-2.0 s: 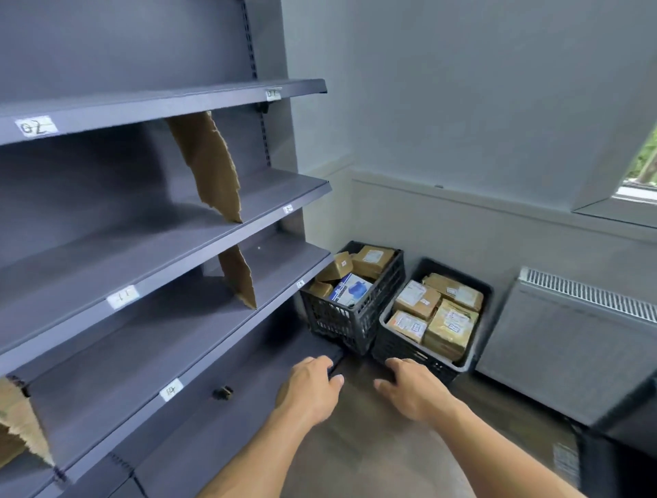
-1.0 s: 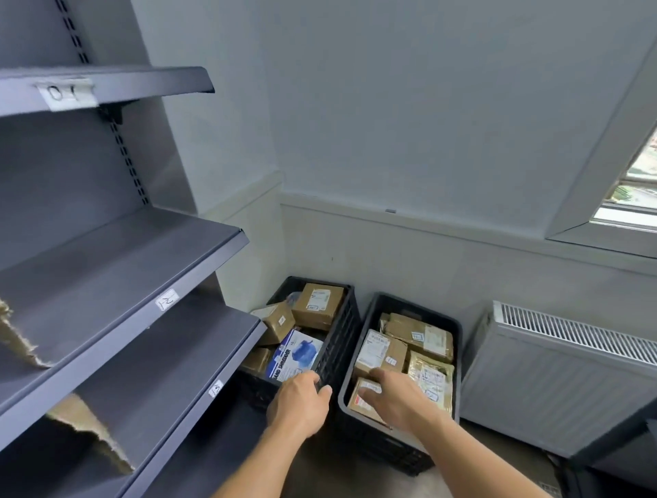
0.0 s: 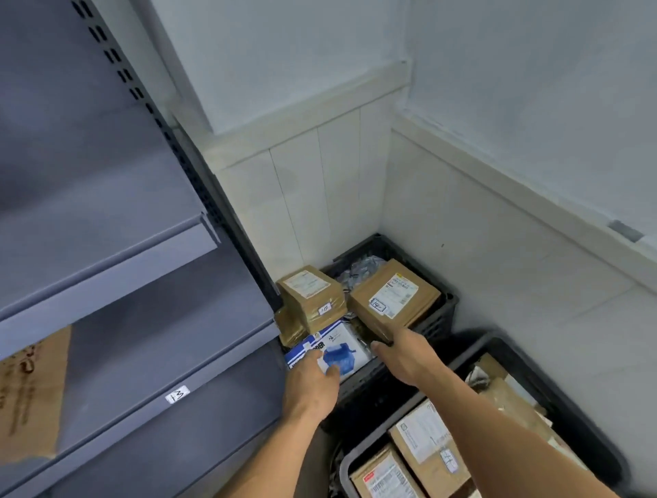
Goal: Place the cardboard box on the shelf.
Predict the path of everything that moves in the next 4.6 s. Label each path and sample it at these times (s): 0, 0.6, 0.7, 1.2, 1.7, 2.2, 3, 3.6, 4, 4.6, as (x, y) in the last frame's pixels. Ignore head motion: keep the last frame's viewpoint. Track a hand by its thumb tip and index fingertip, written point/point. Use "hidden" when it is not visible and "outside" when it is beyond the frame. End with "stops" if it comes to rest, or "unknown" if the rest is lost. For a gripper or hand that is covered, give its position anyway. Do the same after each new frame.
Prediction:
small cardboard box labeled 10: (312, 298) (313, 294) (313, 295) (324, 300) (343, 315) (241, 420) outside hidden hidden hidden
left hand: (334, 361)/(323, 349) (313, 319)/(307, 319) (312, 319)/(307, 320) (317, 325)/(317, 318) (324, 348)/(331, 336) (185, 487)/(203, 459) unknown
right hand: (373, 342)/(381, 325) (347, 305)/(340, 294) (344, 304)/(338, 294) (355, 310)/(348, 304) (389, 330)/(375, 325) (300, 459)/(285, 437) outside unknown

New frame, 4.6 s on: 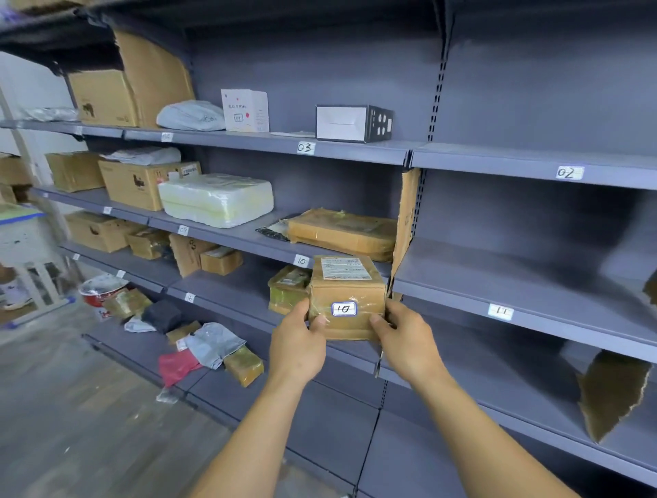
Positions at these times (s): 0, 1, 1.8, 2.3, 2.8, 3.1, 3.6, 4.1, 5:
small cardboard box labeled 10: (347, 297) (308, 202) (310, 202) (309, 201) (308, 203) (308, 203) (308, 203) (308, 203) hidden
left hand: (318, 314)/(326, 303) (289, 210)/(296, 204) (294, 210)/(299, 207) (292, 210)/(293, 203) (288, 226)/(290, 221) (297, 248)/(297, 243) (325, 292)/(326, 288) (358, 349)/(364, 342) outside
right hand: (377, 314)/(368, 310) (323, 214)/(319, 210) (321, 215)/(323, 216) (319, 214)/(325, 212) (323, 229)/(331, 222) (326, 254)/(336, 248) (350, 301)/(353, 304) (373, 366)/(392, 375) outside

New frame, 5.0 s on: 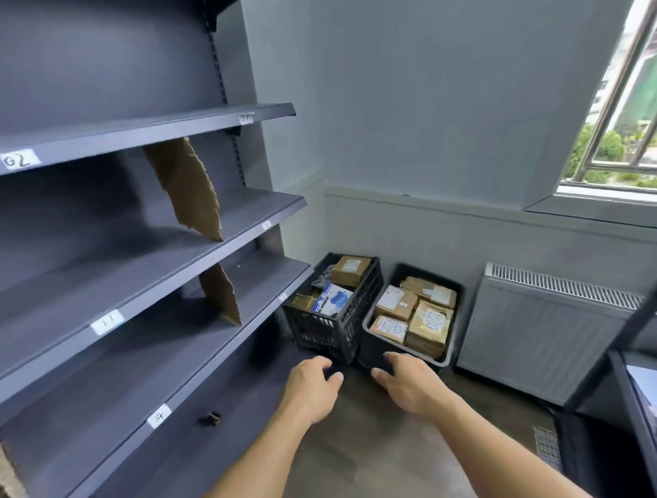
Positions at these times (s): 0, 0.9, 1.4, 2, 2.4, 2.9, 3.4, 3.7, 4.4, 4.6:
flat cardboard box labeled 14: (351, 270) (351, 270) (351, 270) (351, 270) (351, 270) (352, 269) (350, 253) (360, 232) (379, 191) (377, 191)
left hand: (338, 369)/(329, 356) (357, 273)/(351, 270) (357, 255)/(352, 256) (357, 244)/(352, 246) (346, 258)/(341, 261) (339, 267)/(333, 268) (338, 254)/(333, 255) (349, 236)/(344, 236) (371, 204)/(364, 198) (368, 206)/(363, 199)
right hand: (373, 367)/(386, 355) (381, 275)/(389, 273) (379, 257)/(386, 259) (373, 242)/(376, 247) (361, 258)/(367, 261) (355, 271)/(358, 273) (357, 260)/(358, 253) (370, 239)/(371, 231) (396, 201)/(400, 188) (396, 204)/(397, 190)

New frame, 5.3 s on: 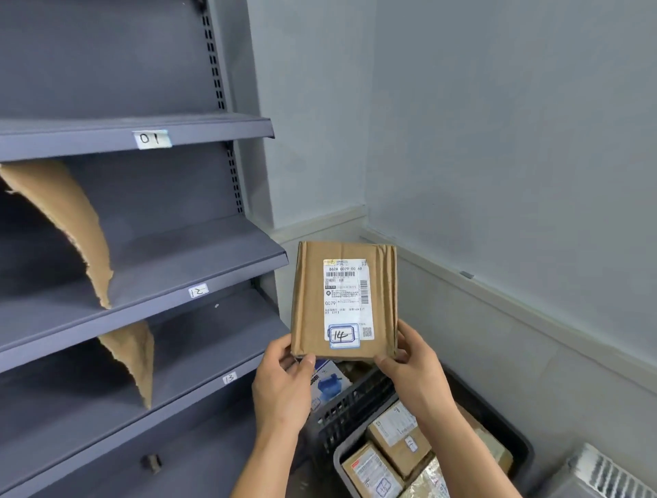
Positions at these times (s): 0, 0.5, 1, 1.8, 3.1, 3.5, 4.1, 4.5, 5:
flat cardboard box labeled 14: (345, 300) (268, 370) outside hidden hidden outside outside outside outside
left hand: (311, 355)/(304, 335) (240, 460)/(225, 436) outside unknown
right hand: (376, 354)/(390, 312) (321, 420)/(315, 370) outside outside outside outside outside outside outside

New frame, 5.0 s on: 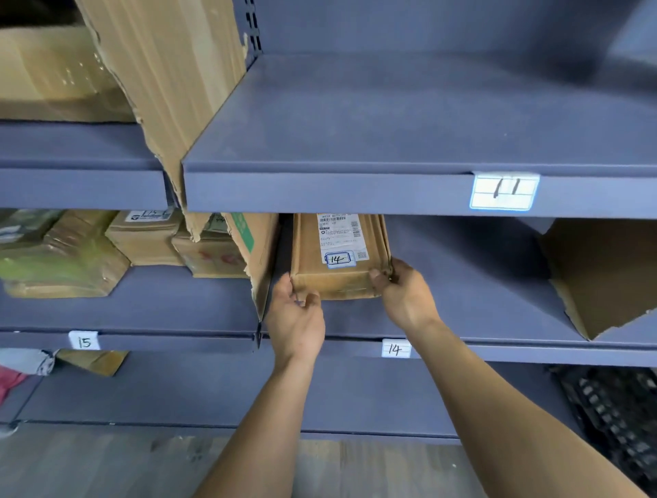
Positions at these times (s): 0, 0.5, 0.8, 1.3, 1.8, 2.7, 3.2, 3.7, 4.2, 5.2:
flat cardboard box labeled 14: (340, 253) (328, 233) (327, 231) (334, 248) stops
left hand: (310, 292)/(289, 273) (304, 273)/(283, 248) (308, 273)/(271, 247) (358, 310)/(340, 293) (535, 406)/(501, 357) unknown
right hand: (374, 269)/(374, 267) (358, 248)/(356, 252) (357, 249)/(356, 251) (397, 296)/(415, 286) (601, 439)/(593, 408) unknown

